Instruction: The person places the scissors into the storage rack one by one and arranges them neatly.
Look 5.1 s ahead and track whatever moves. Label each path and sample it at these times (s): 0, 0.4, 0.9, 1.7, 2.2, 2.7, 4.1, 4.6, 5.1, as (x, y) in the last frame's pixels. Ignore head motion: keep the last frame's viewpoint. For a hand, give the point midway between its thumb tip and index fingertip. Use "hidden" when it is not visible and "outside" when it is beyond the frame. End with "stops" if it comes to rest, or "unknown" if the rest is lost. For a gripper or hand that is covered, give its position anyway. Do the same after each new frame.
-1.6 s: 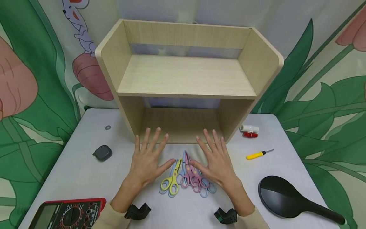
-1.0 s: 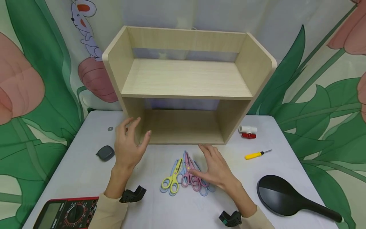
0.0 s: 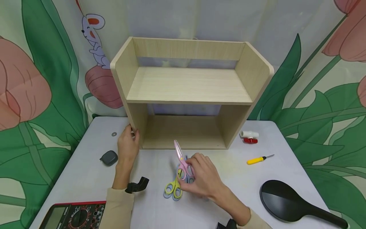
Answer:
pink scissors: (182, 160) (163, 110) (145, 89) (141, 90) stops
yellow scissors: (176, 183) (176, 183) (176, 183) (176, 183) (176, 183) (176, 180) (166, 114) (164, 87) (162, 90)
right hand: (185, 172) (164, 122) (147, 98) (147, 106) (172, 151) (175, 192) (170, 130) (169, 95) (167, 97)

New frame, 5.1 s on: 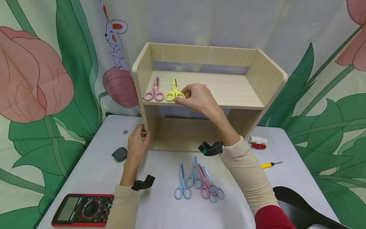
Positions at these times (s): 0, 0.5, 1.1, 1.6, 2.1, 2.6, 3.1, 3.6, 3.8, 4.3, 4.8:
light blue scissors: (182, 184) (182, 184) (182, 184) (182, 184) (182, 184) (180, 182) (177, 180) (178, 165) (181, 150) (195, 102) (195, 93)
right hand: (181, 98) (179, 98) (185, 110) (185, 146) (183, 178) (179, 190) (179, 187) (180, 174) (183, 160) (195, 111) (196, 99)

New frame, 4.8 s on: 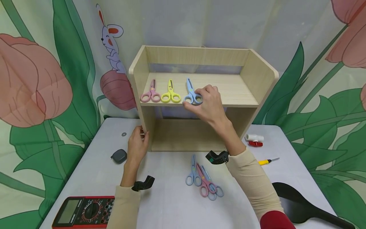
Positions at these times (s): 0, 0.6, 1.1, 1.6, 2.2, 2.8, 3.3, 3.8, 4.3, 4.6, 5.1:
pink scissors: (204, 181) (204, 181) (204, 181) (204, 181) (204, 181) (204, 179) (207, 173) (213, 139) (217, 100) (212, 93) (207, 92)
right hand: (192, 99) (189, 96) (193, 95) (200, 122) (203, 168) (208, 189) (209, 182) (213, 151) (218, 109) (213, 100) (208, 97)

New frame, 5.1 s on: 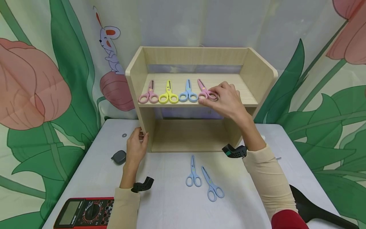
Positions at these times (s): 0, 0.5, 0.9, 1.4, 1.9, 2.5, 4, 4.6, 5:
light blue scissors: (193, 174) (193, 174) (193, 174) (193, 174) (193, 174) (193, 173) (205, 119) (223, 91) (224, 92)
right hand: (207, 97) (206, 97) (210, 97) (205, 129) (195, 162) (192, 183) (206, 129) (224, 98) (225, 97)

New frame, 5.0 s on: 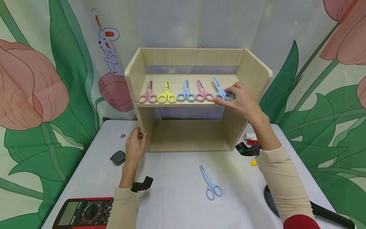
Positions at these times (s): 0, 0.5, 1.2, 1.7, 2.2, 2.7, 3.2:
light blue scissors: (210, 184) (210, 184) (210, 184) (210, 184) (211, 184) (227, 150) (245, 104)
right hand: (223, 97) (224, 97) (222, 149) (213, 184) (213, 192) (226, 158) (246, 112)

